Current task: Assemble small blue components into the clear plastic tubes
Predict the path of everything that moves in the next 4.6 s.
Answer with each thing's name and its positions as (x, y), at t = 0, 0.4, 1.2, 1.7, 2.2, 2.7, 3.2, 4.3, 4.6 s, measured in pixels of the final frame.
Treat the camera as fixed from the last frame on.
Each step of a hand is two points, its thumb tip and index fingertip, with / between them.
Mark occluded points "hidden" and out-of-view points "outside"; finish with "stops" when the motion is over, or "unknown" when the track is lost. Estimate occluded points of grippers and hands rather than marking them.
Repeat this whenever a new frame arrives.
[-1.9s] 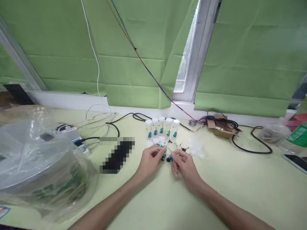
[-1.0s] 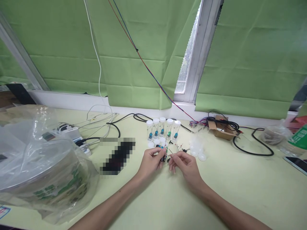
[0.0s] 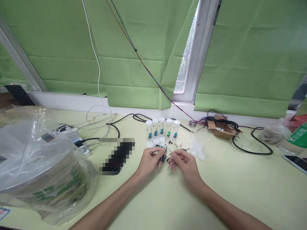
right hand: (173, 154)/(172, 157) (171, 157)/(169, 162) (172, 153)/(172, 162) (173, 152)/(171, 158) (173, 157)/(171, 156) (174, 152)/(174, 155) (174, 153)/(173, 154) (172, 157)/(172, 165) (171, 154)/(171, 163)

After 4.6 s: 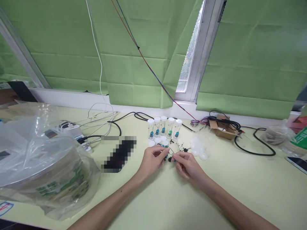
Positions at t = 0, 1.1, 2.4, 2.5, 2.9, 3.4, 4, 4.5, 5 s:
right hand: (173, 153)/(173, 162) (176, 158)/(172, 156) (175, 153)/(175, 155) (174, 155)/(174, 152) (176, 154)/(174, 160) (174, 153)/(176, 161) (175, 150)/(174, 156) (176, 154)/(175, 161) (176, 151)/(178, 161)

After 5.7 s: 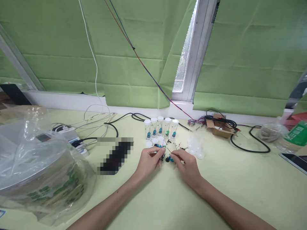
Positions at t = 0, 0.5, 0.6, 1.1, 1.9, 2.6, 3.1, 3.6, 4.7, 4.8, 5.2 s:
right hand: (173, 155)/(171, 158) (172, 156)/(172, 161) (172, 156)/(172, 162) (171, 153)/(171, 159) (172, 157)/(169, 159) (172, 155)/(171, 153) (173, 155)/(170, 154) (172, 156)/(169, 155) (173, 156)/(175, 166) (173, 155)/(175, 166) (172, 153)/(173, 163)

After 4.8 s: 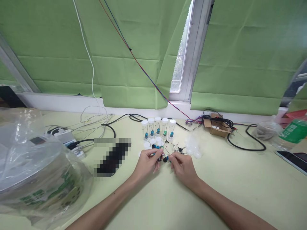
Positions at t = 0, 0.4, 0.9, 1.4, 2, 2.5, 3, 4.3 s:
thin white sleeve tube: (164, 155) (164, 155) (164, 154) (153, 159) (153, 160) (153, 160) (154, 160) (161, 156)
left hand: (164, 149)/(162, 161) (166, 149)/(165, 159) (165, 150)/(165, 159) (160, 144)/(160, 153) (158, 143)/(159, 149) (160, 145)/(161, 150) (162, 146)/(161, 150) (163, 150)/(163, 152)
right hand: (170, 155)/(172, 166) (169, 153)/(170, 163) (169, 152)/(170, 163) (173, 150)/(172, 158) (174, 156)/(173, 161) (170, 156)/(168, 155) (167, 160)/(164, 162) (169, 158)/(165, 157)

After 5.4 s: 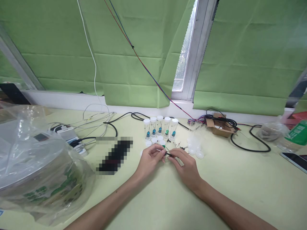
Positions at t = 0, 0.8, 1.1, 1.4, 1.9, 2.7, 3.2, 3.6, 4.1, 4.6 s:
left hand: (167, 150)/(165, 152) (167, 151)/(166, 151) (168, 152)/(166, 153) (168, 152)/(166, 153) (167, 151)/(165, 152) (166, 151)/(165, 152) (167, 151)/(166, 151) (168, 151)/(167, 151) (168, 151)/(168, 154) (170, 150)/(171, 155)

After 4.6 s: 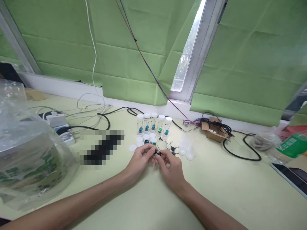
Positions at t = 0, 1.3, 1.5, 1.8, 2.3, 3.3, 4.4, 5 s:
left hand: (158, 147)/(159, 153) (157, 153)/(154, 156) (158, 154)/(155, 156) (160, 149)/(158, 156) (155, 145)/(156, 150) (156, 148)/(157, 151) (156, 152)/(157, 153) (155, 151)/(156, 152)
right hand: (158, 156)/(156, 156) (155, 159)/(155, 159) (155, 159)/(154, 158) (158, 156)/(158, 154) (157, 157)/(154, 152) (159, 154)/(158, 152) (159, 152)/(159, 161) (158, 153)/(157, 156)

